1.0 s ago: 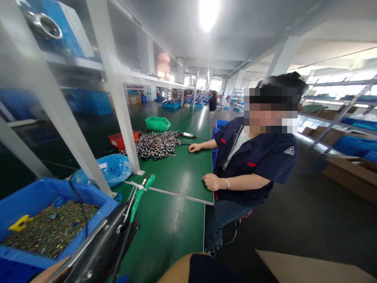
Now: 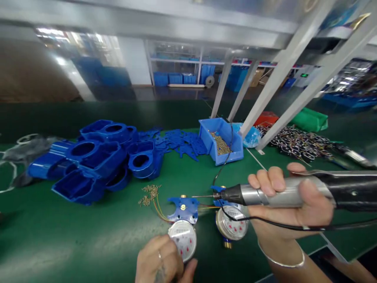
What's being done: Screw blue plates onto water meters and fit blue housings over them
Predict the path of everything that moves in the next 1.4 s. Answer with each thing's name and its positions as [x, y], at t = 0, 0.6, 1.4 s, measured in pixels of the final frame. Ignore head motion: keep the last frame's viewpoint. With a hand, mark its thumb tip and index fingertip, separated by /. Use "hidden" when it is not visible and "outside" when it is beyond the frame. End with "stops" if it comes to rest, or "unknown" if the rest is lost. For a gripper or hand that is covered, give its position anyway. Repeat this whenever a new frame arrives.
electric screwdriver: [312, 191] [208, 178] [192, 183]
right hand: [306, 181]/[297, 170] [184, 182]/[190, 172] [170, 187]/[176, 176]

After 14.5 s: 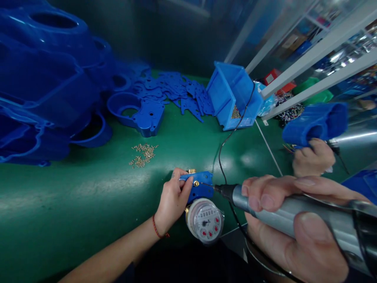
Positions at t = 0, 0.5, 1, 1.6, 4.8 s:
electric screwdriver: [318, 222] [315, 218] [303, 209] [288, 203] [295, 196]
water meter with blue plate: [202, 207] [200, 208] [198, 196] [198, 196] hidden
left hand: [192, 178]/[188, 180] [184, 190]/[180, 173] [226, 235]/[228, 229] [227, 233]/[228, 229] unknown
right hand: [298, 204]/[287, 179] [278, 204]/[287, 176] [264, 186]/[276, 180] [248, 186]/[266, 175] outside/[369, 152]

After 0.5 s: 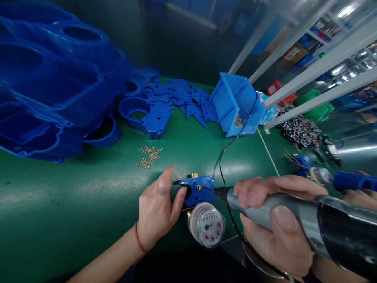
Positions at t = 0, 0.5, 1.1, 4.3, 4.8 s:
electric screwdriver: [312, 220] [301, 212] [288, 207] [295, 205] [324, 216]
water meter with blue plate: [203, 211] [200, 199] [200, 200] hidden hidden
left hand: [188, 192]/[184, 175] [227, 239]/[229, 233] [228, 237]/[229, 233] unknown
right hand: [279, 207]/[287, 182] [267, 191]/[277, 186] [252, 190]/[269, 180] outside/[368, 165] unknown

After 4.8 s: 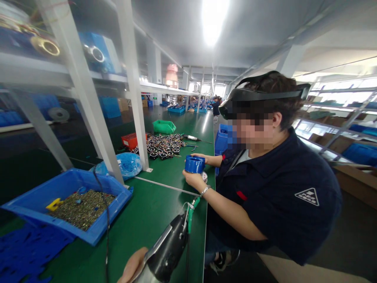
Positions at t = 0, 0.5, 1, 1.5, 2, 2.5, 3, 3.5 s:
electric screwdriver: [156, 273] outside hidden hidden hidden hidden hidden hidden

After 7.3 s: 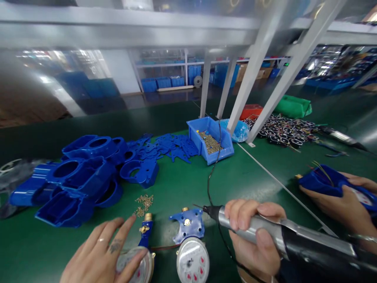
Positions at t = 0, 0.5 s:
electric screwdriver: [283, 238] [258, 206]
water meter without plate: [140, 255] [159, 199]
left hand: [141, 250]/[136, 221] [195, 155]/[192, 144]
right hand: [262, 230]/[261, 214] [243, 198]/[244, 191]

